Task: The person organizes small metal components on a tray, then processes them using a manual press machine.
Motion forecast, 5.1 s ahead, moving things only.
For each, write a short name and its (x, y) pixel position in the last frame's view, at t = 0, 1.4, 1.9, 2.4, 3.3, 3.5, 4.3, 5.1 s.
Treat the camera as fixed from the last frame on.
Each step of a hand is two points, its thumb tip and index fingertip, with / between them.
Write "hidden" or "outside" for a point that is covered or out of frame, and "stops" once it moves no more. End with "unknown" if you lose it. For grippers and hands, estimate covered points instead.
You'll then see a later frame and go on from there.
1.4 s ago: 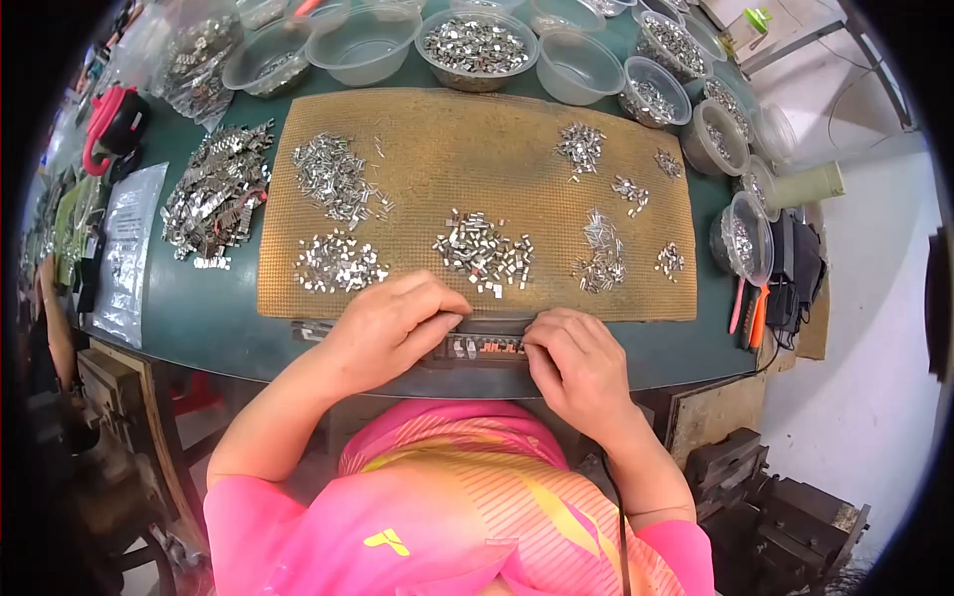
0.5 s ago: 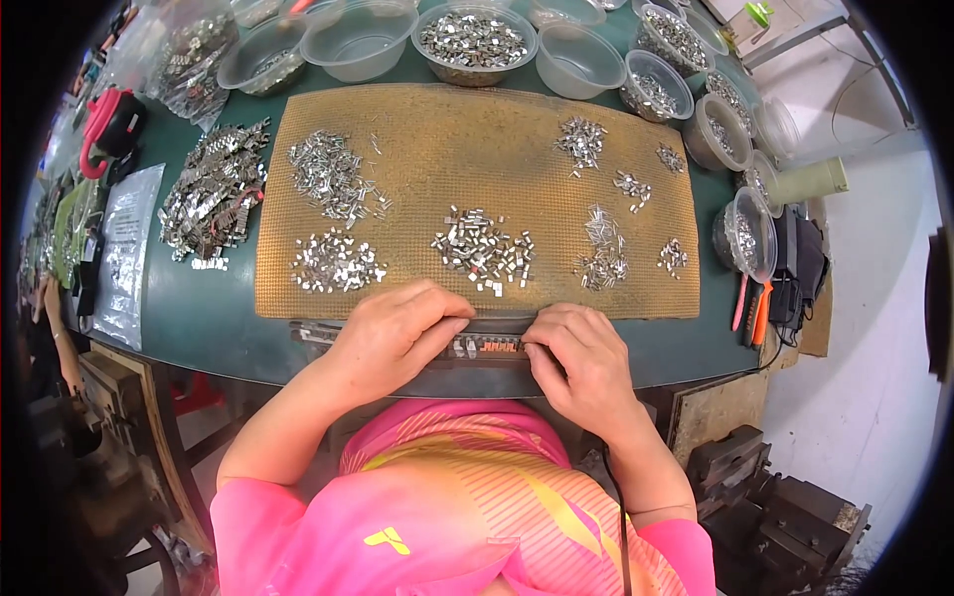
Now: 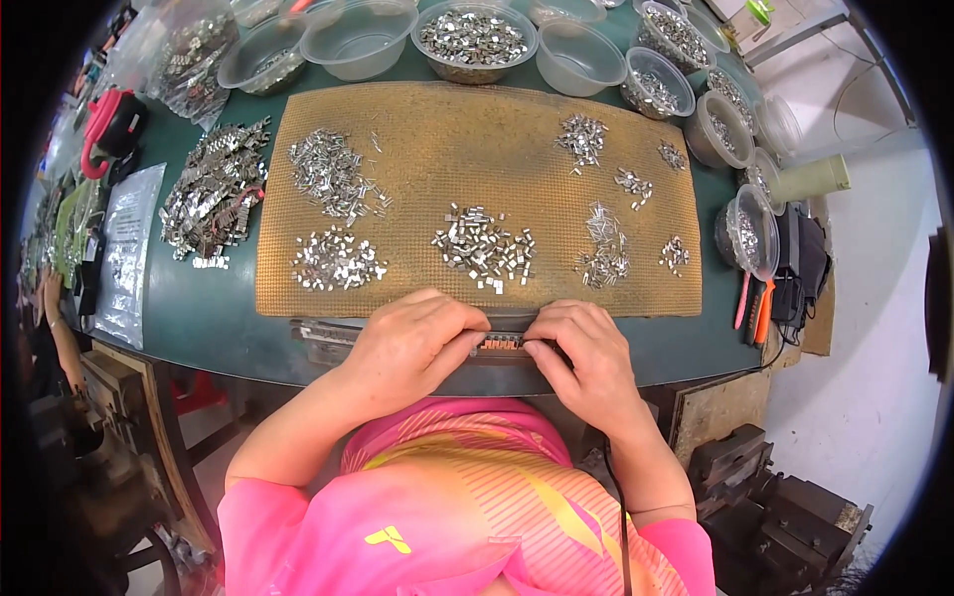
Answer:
left hand: (476, 339)/(474, 326) (471, 337)/(478, 325) (473, 336)/(479, 323) (473, 333)/(478, 323) (337, 325)/(332, 312) (334, 342)/(320, 320) (473, 431)/(482, 397) (454, 362)/(459, 326)
right hand: (530, 346)/(536, 334) (537, 342)/(543, 332) (528, 345)/(537, 334) (534, 338)/(540, 328) (532, 345)/(550, 324) (546, 343)/(561, 322) (594, 346)/(592, 323) (570, 377)/(577, 350)

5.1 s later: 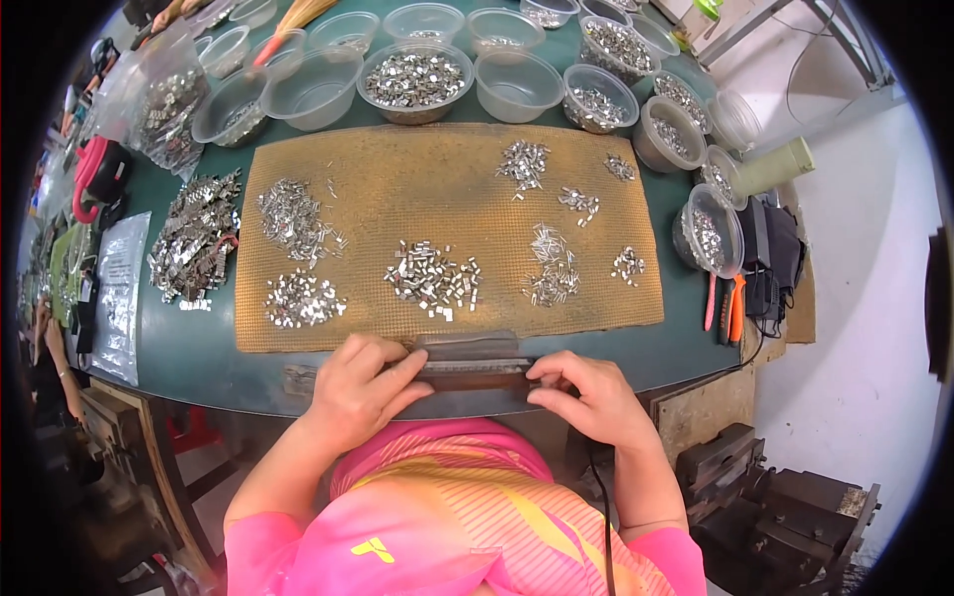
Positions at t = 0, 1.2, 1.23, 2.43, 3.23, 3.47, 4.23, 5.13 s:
left hand: (420, 390)/(419, 354) (435, 389)/(434, 363) (432, 388)/(431, 361) (353, 277)/(343, 270) (392, 350)/(393, 327) (413, 361)/(414, 345) (442, 390)/(447, 379) (438, 389)/(442, 379)
right hand: (533, 396)/(537, 369) (531, 205)/(538, 203) (529, 205)/(536, 203) (526, 380)/(526, 370) (578, 304)/(583, 293) (580, 292)/(588, 288) (570, 338)/(575, 328) (518, 388)/(513, 379)

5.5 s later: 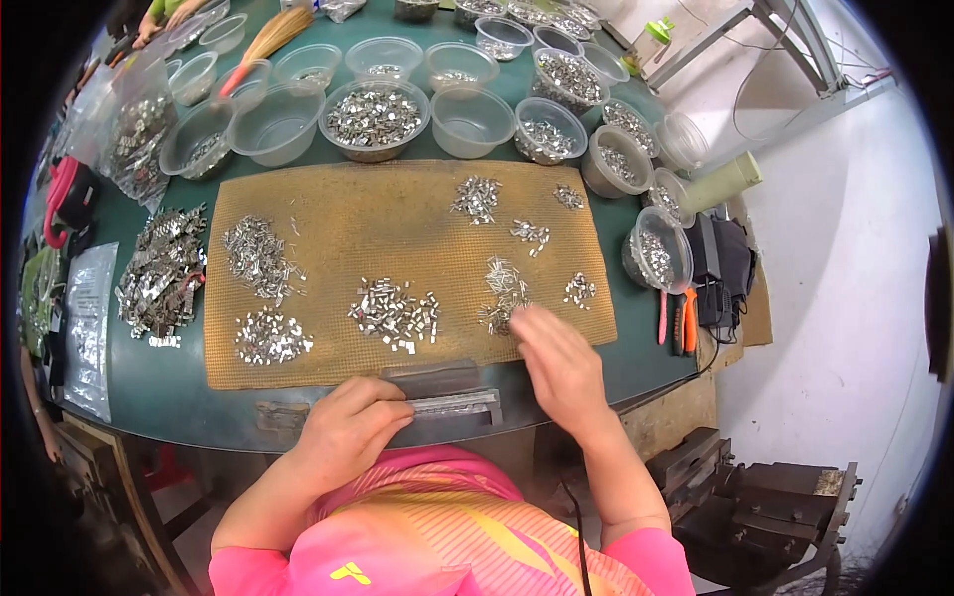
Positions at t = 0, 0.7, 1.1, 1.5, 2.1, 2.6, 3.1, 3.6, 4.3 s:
left hand: (404, 421)/(408, 411) (399, 423)/(407, 404) (330, 366)/(331, 347) (305, 296)/(299, 286) (294, 300)/(288, 295) (301, 332)/(300, 322) (333, 363)/(338, 345) (348, 375)/(347, 356) (364, 390)/(364, 380)
right hand: (521, 347)/(515, 323) (550, 323)/(550, 307) (542, 331)/(547, 321) (550, 332)/(556, 325) (550, 335)/(553, 325) (544, 348)/(546, 338) (488, 403)/(482, 392) (473, 405)/(470, 398) (538, 353)/(532, 336)

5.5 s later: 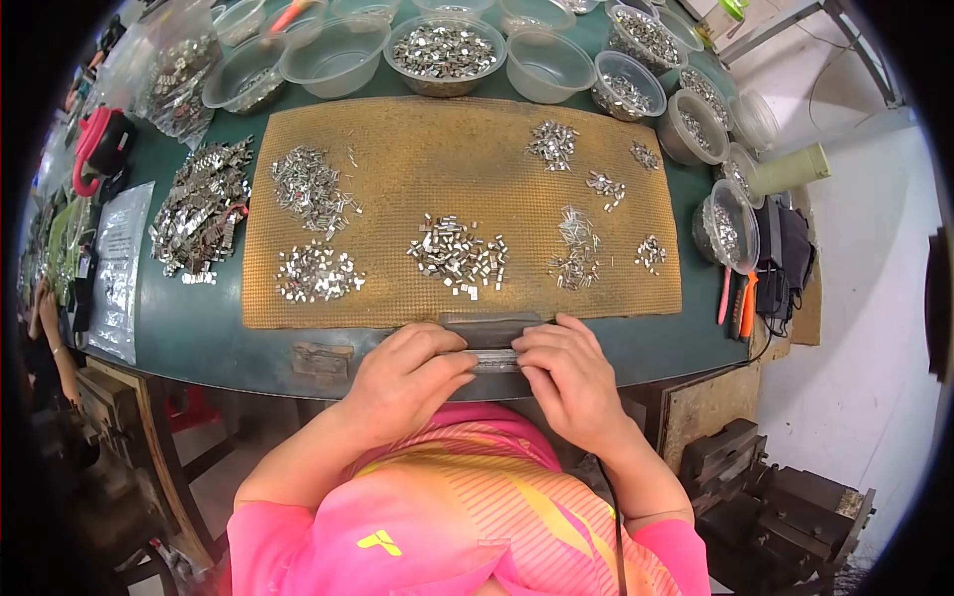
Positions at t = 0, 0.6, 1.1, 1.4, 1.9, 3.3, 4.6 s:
left hand: (463, 380)/(470, 359) (470, 375)/(476, 355) (465, 377)/(470, 354) (355, 288)/(349, 275) (350, 243)/(336, 236) (346, 289)/(348, 276) (346, 244)/(344, 234)
right hand: (529, 365)/(526, 358) (530, 370)/(526, 362) (521, 346)/(515, 331) (406, 222)/(402, 210) (387, 202)/(393, 197) (518, 362)/(515, 351) (378, 208)/(383, 199)

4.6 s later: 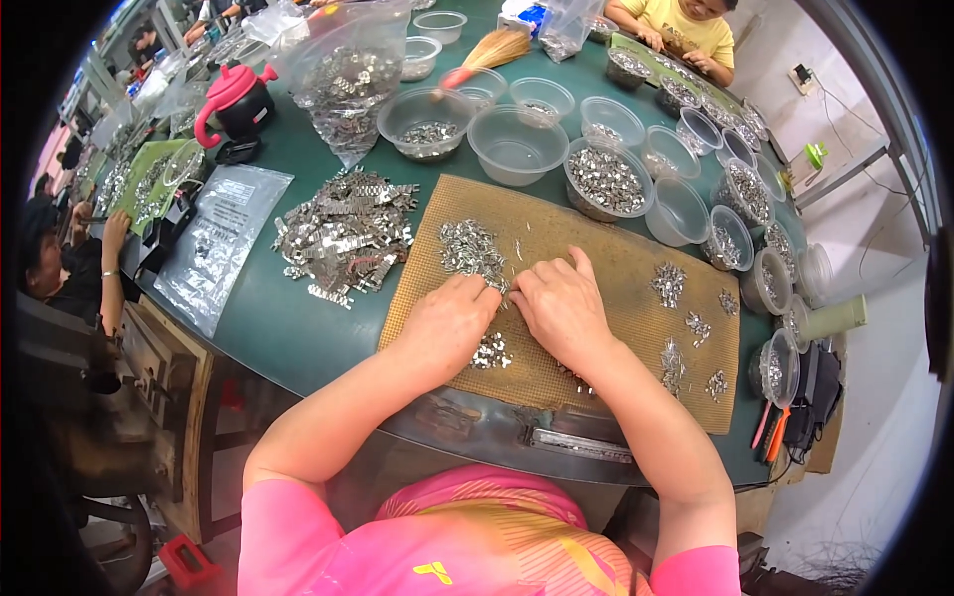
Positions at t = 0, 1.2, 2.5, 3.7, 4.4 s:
left hand: (481, 318)/(484, 310) (487, 350)/(497, 342) (575, 443)/(587, 432) (545, 378)/(560, 359) (486, 306)/(485, 299)
right hand: (516, 296)/(522, 290) (613, 435)/(615, 426) (596, 448)/(600, 441) (605, 436)/(610, 430) (597, 450)/(600, 441)

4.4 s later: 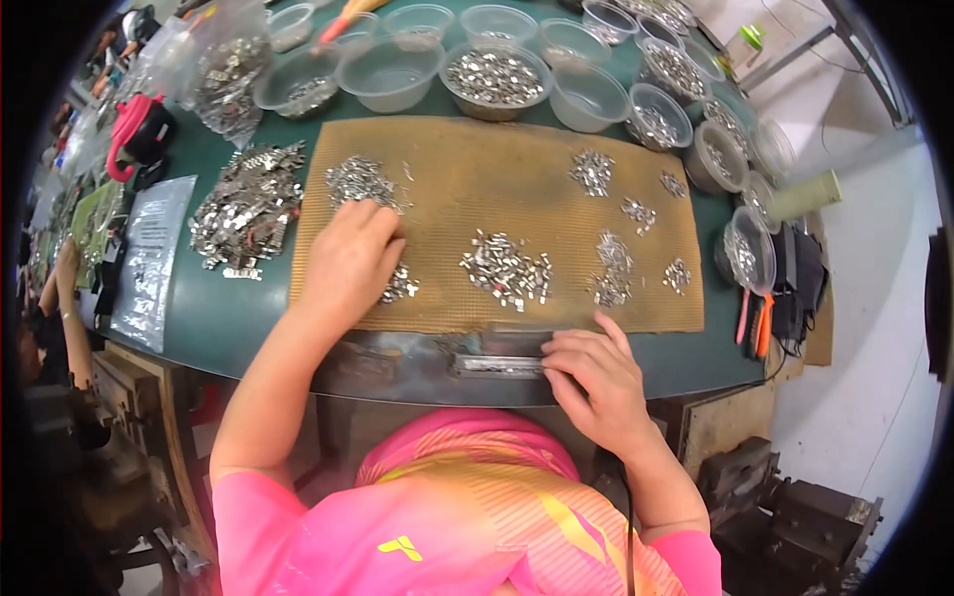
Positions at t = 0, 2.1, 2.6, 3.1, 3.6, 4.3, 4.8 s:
long hinged metal jig: (514, 367) (514, 367) (514, 367) (518, 371) (614, 401) (698, 496) (704, 491)
left hand: (395, 243)/(390, 236) (515, 377)/(521, 366) (507, 385)/(521, 370) (470, 390)/(476, 355) (588, 390)/(610, 368) (715, 471)/(743, 467) (664, 507)/(680, 493)
right hand: (551, 373)/(550, 363) (553, 388)/(545, 363) (578, 395)/(585, 358) (573, 407)/(585, 351) (626, 456)/(662, 424) (654, 523)/(700, 519) (647, 521)/(692, 522)

